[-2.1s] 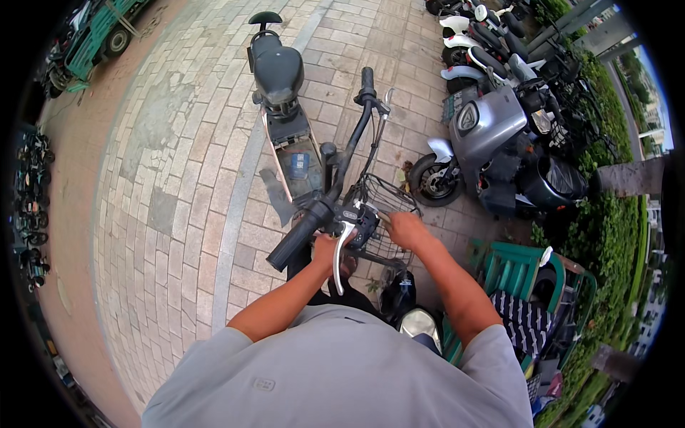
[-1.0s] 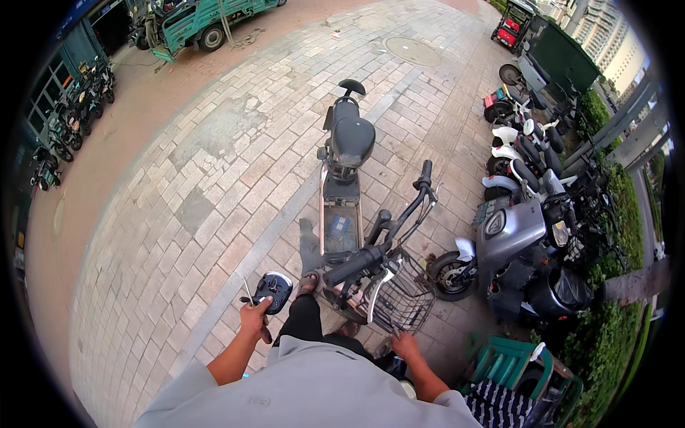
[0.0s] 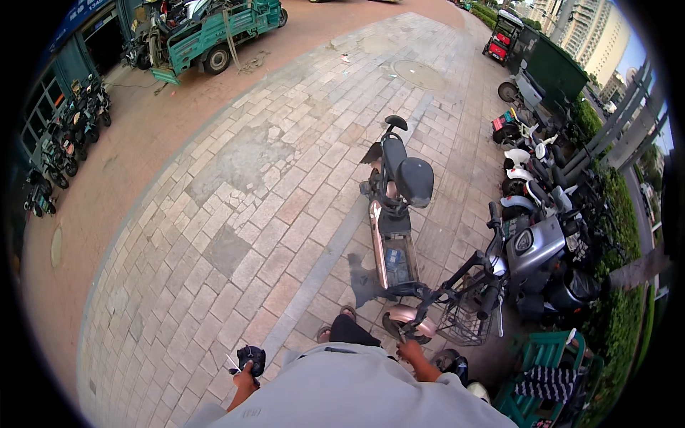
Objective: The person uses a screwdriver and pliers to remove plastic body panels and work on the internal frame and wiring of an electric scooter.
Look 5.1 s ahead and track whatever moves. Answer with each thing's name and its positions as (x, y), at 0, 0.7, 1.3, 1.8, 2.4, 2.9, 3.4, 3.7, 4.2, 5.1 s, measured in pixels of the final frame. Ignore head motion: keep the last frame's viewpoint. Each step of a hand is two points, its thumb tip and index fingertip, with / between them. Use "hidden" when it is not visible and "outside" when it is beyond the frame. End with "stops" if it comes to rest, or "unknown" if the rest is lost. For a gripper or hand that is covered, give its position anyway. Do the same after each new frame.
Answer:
black plastic dashboard panel: (252, 360) (229, 287) (219, 211) (214, 164) (214, 158) (225, 130) (239, 71) (244, 66) (247, 53) (261, 12)
red and yellow screwdriver: (240, 370) (214, 297) (203, 213) (197, 175) (200, 159) (216, 109) (231, 75) (237, 68) (246, 41) (256, 13)
metal pliers: (402, 340) (378, 264) (361, 316) (314, 251) (331, 191) (326, 128) hidden hidden hidden (309, 18)
left hand: (250, 361)/(248, 371) (228, 290)/(222, 301) (216, 210)/(209, 214) (211, 163)/(205, 170) (211, 155)/(205, 163) (224, 130)/(218, 135) (238, 71)/(234, 75) (244, 66)/(241, 69) (248, 53)/(244, 54) (261, 11)/(259, 14)
right hand: (396, 346)/(400, 351) (372, 268)/(377, 269) (347, 316)/(341, 320) (306, 254)/(304, 259) (327, 192)/(331, 197) (322, 134)/(323, 135) (317, 78)/(318, 80) (316, 66)/(318, 68) (321, 41)/(319, 41) (308, 19)/(308, 19)

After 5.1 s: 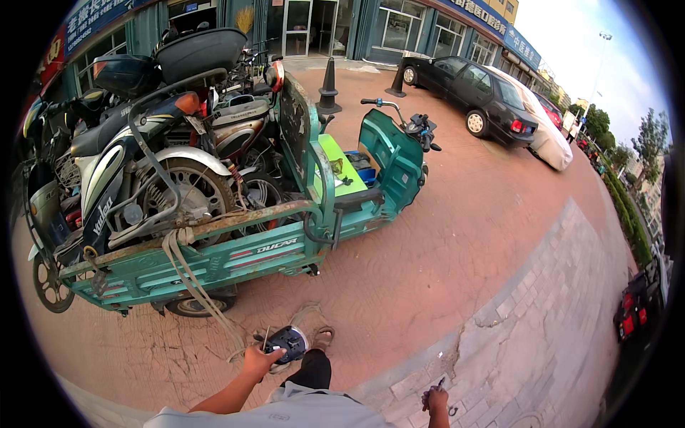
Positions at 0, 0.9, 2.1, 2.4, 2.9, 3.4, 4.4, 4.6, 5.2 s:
black plastic dashboard panel: (286, 343) (318, 171) hidden hidden hidden hidden hidden hidden hidden
red and yellow screwdriver: (262, 352) (322, 187) hidden hidden hidden outside hidden hidden hidden
metal pliers: (438, 387) (450, 317) outside outside hidden hidden hidden hidden hidden
left hand: (285, 352)/(277, 350) (315, 170)/(320, 179) (401, 213)/(396, 219) (421, 246)/(416, 249) (427, 324)/(424, 323) outside unknown
right hand: (432, 390)/(431, 390) (446, 317)/(444, 317) outside outside unknown

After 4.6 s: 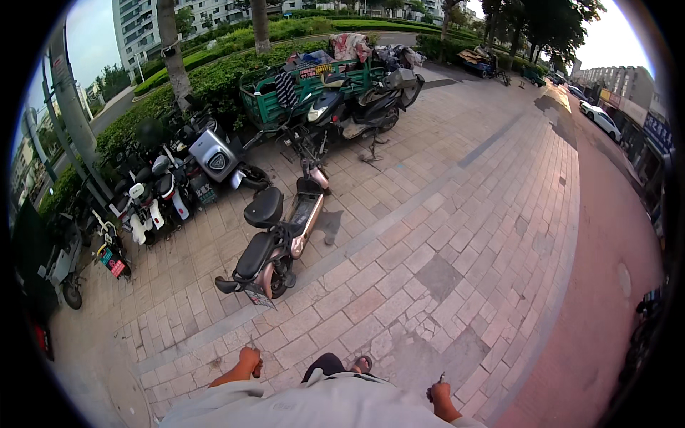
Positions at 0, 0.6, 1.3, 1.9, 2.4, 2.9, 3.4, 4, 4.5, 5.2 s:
red and yellow screwdriver: (255, 360) (359, 193) (411, 111) (408, 101) (389, 120) (368, 127) (361, 133) (363, 128) stops
metal pliers: (440, 382) (442, 207) (414, 108) (425, 98) (403, 90) (385, 103) (384, 117) (389, 126) stops
left hand: (261, 349)/(262, 353) (365, 190)/(364, 198) (413, 106)/(417, 110) (409, 98)/(410, 103) (390, 118)/(385, 120) (369, 127)/(365, 126) (363, 134)/(359, 133) (391, 120)/(387, 120) (405, 117)/(403, 118) (405, 118)/(404, 119)
right hand: (432, 385)/(432, 388) (441, 204)/(438, 209) (418, 109)/(416, 107) (425, 99)/(424, 100) (404, 90)/(403, 91) (387, 102)/(387, 103) (386, 116)/(386, 118) (390, 124)/(391, 126) stops

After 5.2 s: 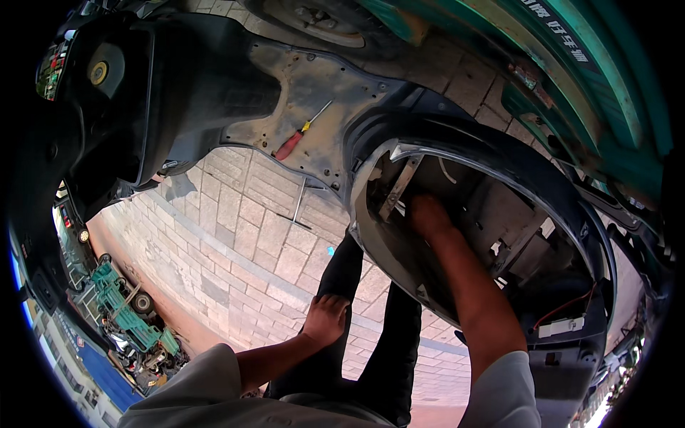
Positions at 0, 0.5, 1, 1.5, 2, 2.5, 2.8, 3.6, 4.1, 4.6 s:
metal pliers: (404, 207) (400, 210) (401, 211) (405, 210) hidden hidden hidden hidden (430, 179) hidden
left hand: (343, 311)/(347, 304) (344, 311)/(348, 304) (345, 310)/(348, 303) (345, 310)/(349, 303) (347, 310)/(350, 304) (348, 310)/(350, 303) (348, 309)/(350, 303) (347, 308)/(350, 302) (353, 312)/(361, 303) (436, 207)/(436, 192)
right hand: (410, 213)/(411, 209) (409, 214)/(409, 217) (411, 216)/(411, 217) (411, 207)/(414, 210) (413, 210)/(416, 213) (413, 213)/(412, 214) (411, 215)/(411, 216) (428, 217)/(433, 218) (426, 190)/(431, 193) (415, 183)/(414, 179)

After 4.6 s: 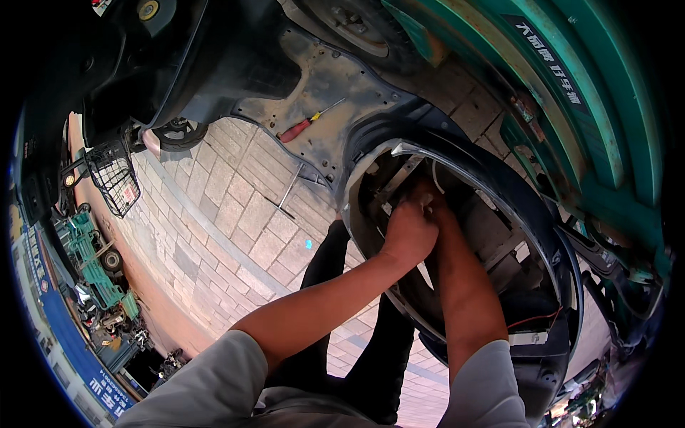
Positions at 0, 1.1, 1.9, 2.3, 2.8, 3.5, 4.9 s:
left hand: (426, 212)/(429, 199) (409, 185)/(406, 188) (389, 185)/(386, 186) (398, 190)/(395, 190) (414, 238)/(416, 234) (403, 232)/(413, 222) (396, 229)/(407, 214)
right hand: (409, 192)/(408, 188) (406, 169)/(408, 155) (395, 167)/(400, 156) (398, 176)/(398, 168) (407, 176)/(406, 172) (413, 164)/(413, 155) (415, 177)/(407, 182)

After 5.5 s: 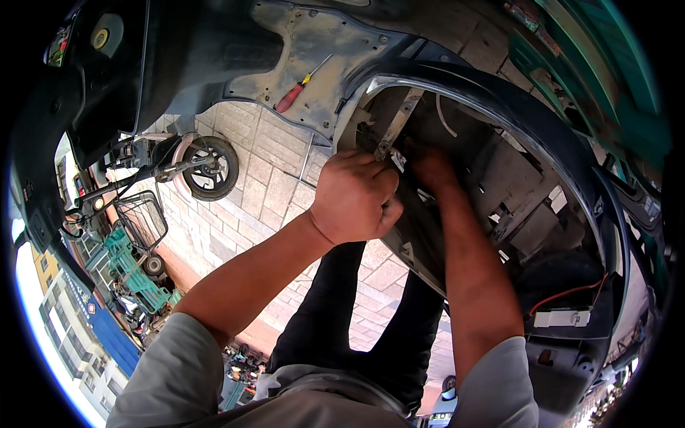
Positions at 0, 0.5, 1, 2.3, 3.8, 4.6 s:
left hand: (387, 196)/(384, 189) (394, 198)/(388, 191) (393, 197)/(385, 191) (397, 160)/(399, 149) (381, 163)/(379, 154) (380, 166)/(378, 158)
right hand: (406, 155)/(411, 154) (414, 131)/(412, 117) (402, 112)/(396, 118) (398, 121)/(402, 113) (396, 115)/(407, 105) (398, 114)/(408, 106)

